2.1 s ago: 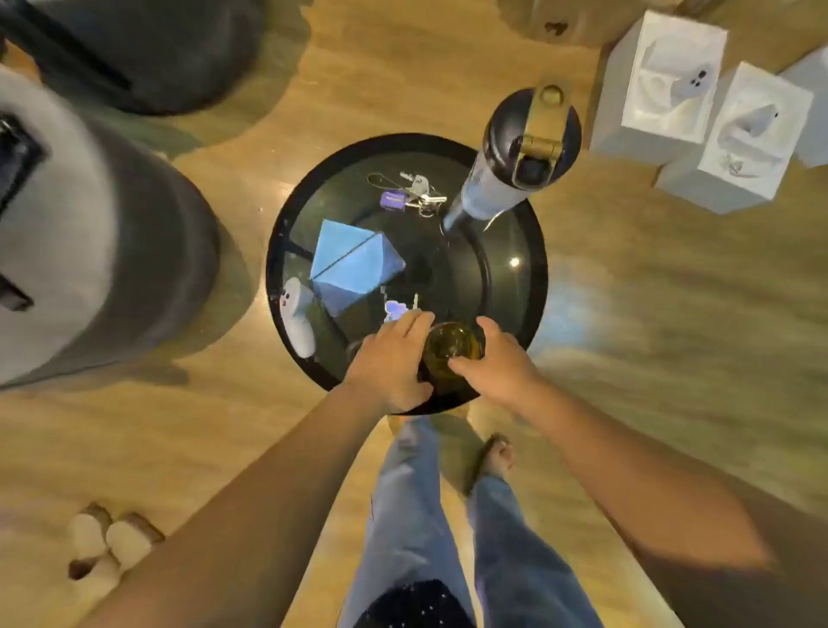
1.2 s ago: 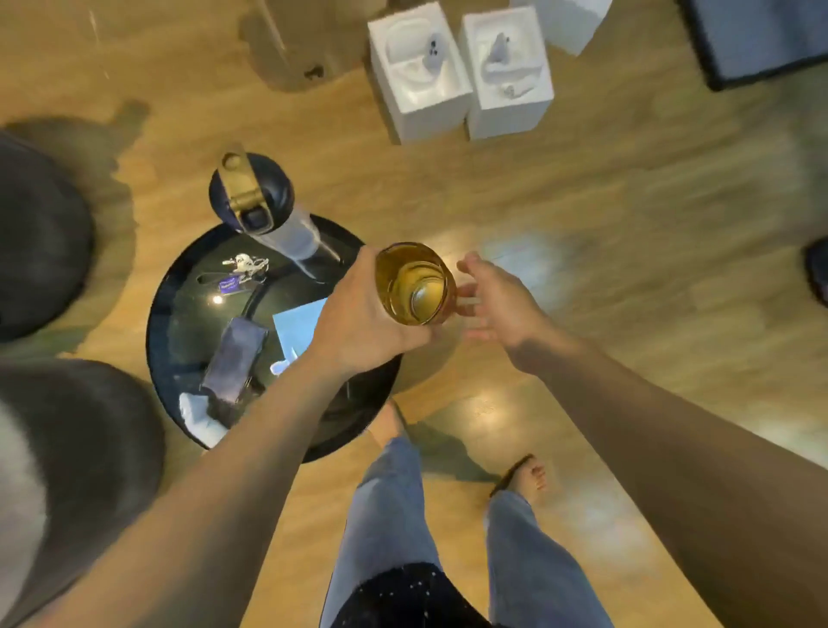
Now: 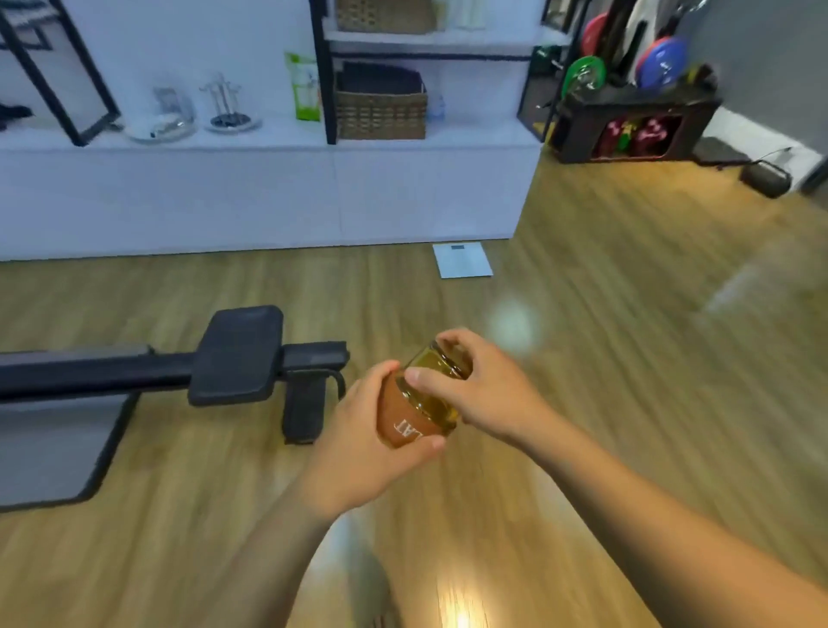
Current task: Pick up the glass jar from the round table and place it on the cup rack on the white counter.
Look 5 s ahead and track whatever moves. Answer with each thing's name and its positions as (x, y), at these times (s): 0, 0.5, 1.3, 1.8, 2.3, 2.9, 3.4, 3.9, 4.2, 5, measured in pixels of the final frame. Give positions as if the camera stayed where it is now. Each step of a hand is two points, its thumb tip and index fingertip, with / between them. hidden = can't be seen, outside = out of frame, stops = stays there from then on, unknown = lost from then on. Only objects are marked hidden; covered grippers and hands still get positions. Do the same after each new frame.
amber glass jar with brown label: (422, 395) (497, 196) (399, 94) (319, 74) (234, 62) (198, 60) (205, 81) (207, 95) stops
left hand: (454, 430)/(416, 352) (512, 208)/(489, 185) (407, 95)/(396, 89) (329, 78)/(308, 62) (243, 71)/(226, 59) (200, 62)/(190, 52) (202, 80)/(199, 73) (203, 90)/(207, 91) stops
right hand: (418, 362)/(435, 336) (486, 180)/(486, 160) (387, 84)/(389, 83) (311, 73)/(302, 68) (232, 67)/(224, 58) (195, 69)/(194, 54) (203, 91)/(208, 83) (207, 100)/(214, 95) (208, 99)/(219, 94) (203, 93)/(218, 90)

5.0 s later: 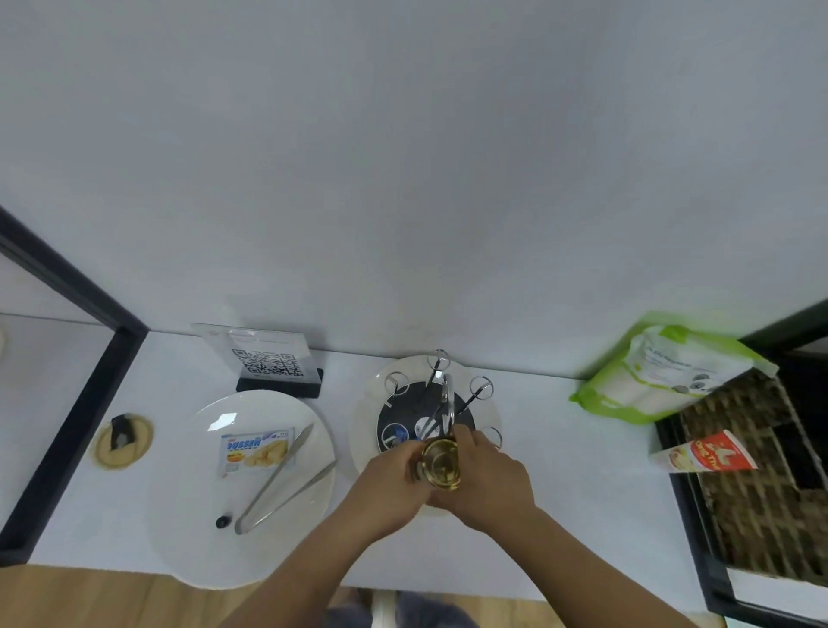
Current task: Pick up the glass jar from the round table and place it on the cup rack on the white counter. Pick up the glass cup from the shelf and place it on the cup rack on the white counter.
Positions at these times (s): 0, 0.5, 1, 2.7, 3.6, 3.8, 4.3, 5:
clear glass cup with panda face: outside outside outside outside (365, 286) (395, 306) (382, 416) (382, 443)
left hand: (439, 475)/(442, 453) (399, 363)/(386, 328) outside outside (332, 301)/(333, 285) (353, 335)/(351, 314) (354, 401)/(368, 402) (374, 418)/(383, 406)
right hand: (419, 491)/(450, 437) (440, 340)/(441, 323) outside outside (359, 308)/(382, 231) (384, 349)/(397, 266) (381, 450)/(375, 376) (401, 463)/(387, 408)

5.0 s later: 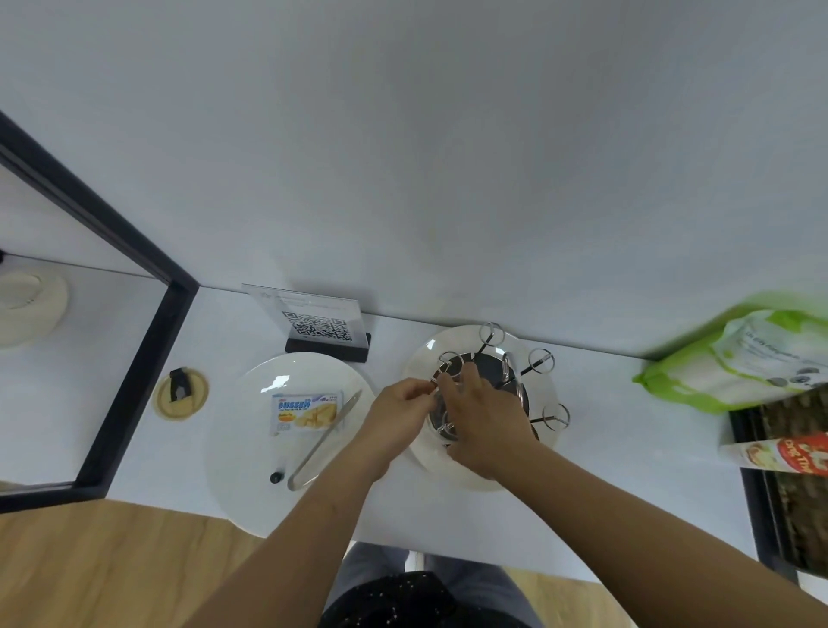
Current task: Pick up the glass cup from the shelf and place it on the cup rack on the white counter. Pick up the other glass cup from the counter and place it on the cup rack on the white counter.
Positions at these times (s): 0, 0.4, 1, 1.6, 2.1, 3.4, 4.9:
amber glass jar with brown label: (525, 460) (525, 460) (485, 465) (489, 428) stops
metal cup rack with black base: (492, 386) (492, 386) (485, 398) (516, 417) stops
left hand: (432, 394)/(440, 381) (426, 383)/(430, 356) (441, 370)/(450, 361) (784, 545)/(794, 535) outside unknown
right hand: (456, 440)/(443, 383) (446, 451)/(442, 379) (494, 427)/(490, 397) (763, 608)/(771, 562) outside unknown

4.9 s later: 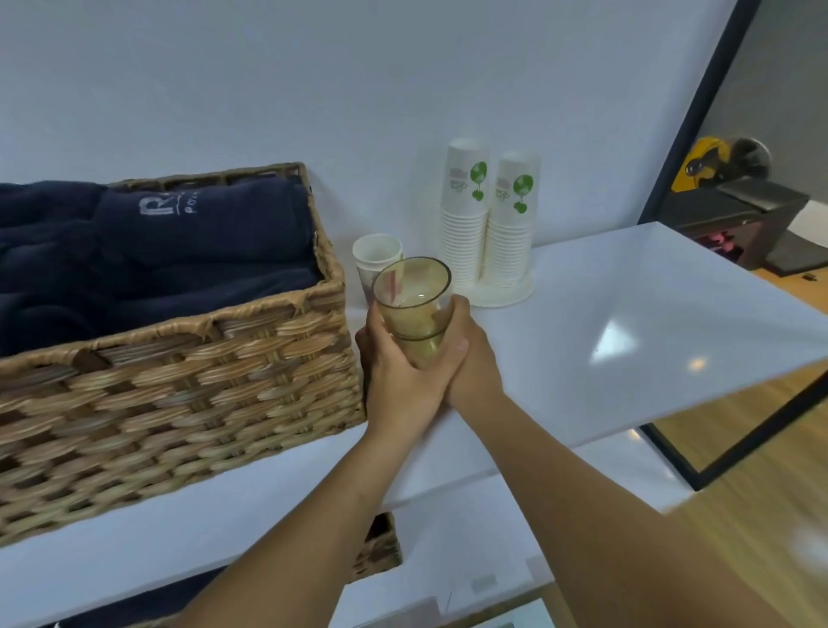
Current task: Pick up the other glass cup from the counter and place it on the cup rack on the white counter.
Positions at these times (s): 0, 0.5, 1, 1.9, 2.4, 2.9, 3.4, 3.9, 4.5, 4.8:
pale yellow glass cup: (415, 308) (261, 443) hidden outside outside outside outside outside outside outside
left hand: (469, 341)/(386, 295) (264, 584)/(239, 404) unknown

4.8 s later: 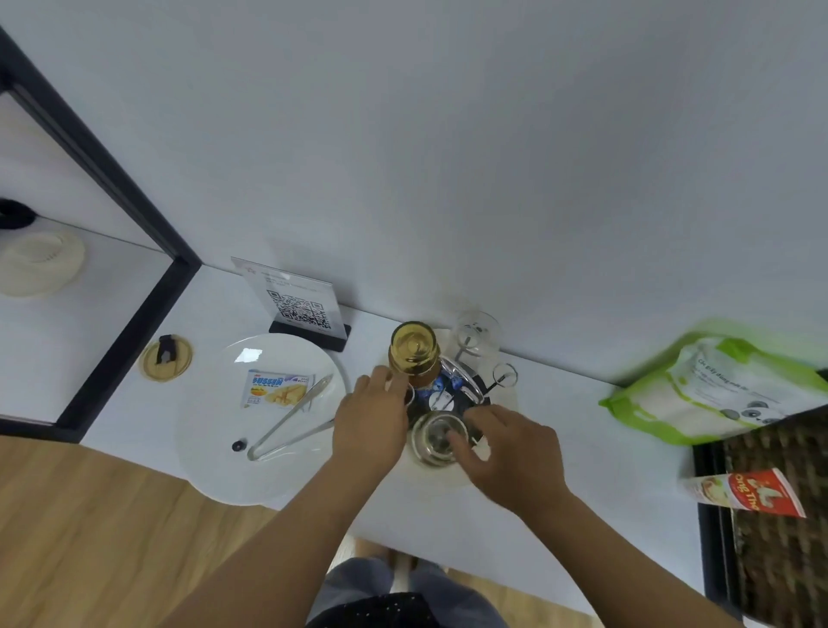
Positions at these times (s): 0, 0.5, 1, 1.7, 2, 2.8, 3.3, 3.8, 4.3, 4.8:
amber glass jar with brown label: (414, 352) (414, 352) (414, 352) (414, 352) (414, 352) (414, 352) (414, 352) (414, 352) (470, 333) (479, 341)
clear glass cup with panda face: (474, 337) (499, 380) (512, 373) (465, 439) (473, 434) stops
pale yellow glass cup: (439, 439) (409, 395) (407, 383) (405, 381) (410, 390) (407, 394) (404, 392) (405, 383) stops
left hand: (405, 403)/(402, 381) (430, 427)/(420, 389) (417, 411)/(417, 376) (415, 409)/(415, 373) (410, 398)/(410, 369) (411, 410)/(406, 364) (403, 415)/(395, 368) (409, 406)/(397, 359) stops
right hand: (450, 433)/(467, 427) (486, 390)/(518, 353) (493, 381)/(518, 336) (453, 457)/(464, 404) (466, 454)/(477, 394) (467, 462)/(501, 383) (471, 460)/(502, 387) (497, 382)/(501, 332) (490, 387)/(484, 332) (489, 398)/(489, 351)

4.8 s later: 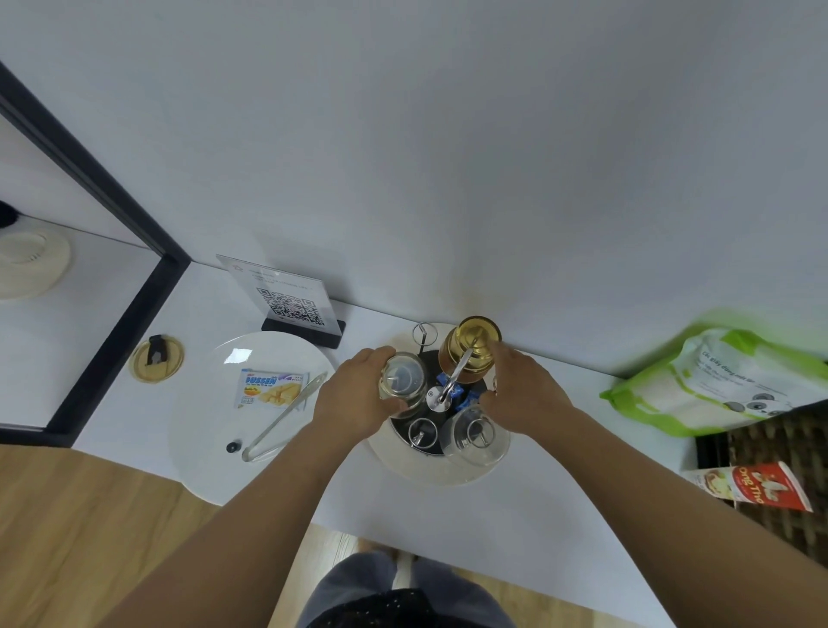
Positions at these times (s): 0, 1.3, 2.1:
right hand: (487, 395)/(486, 347) (496, 408)/(485, 338) (492, 413)/(480, 339)

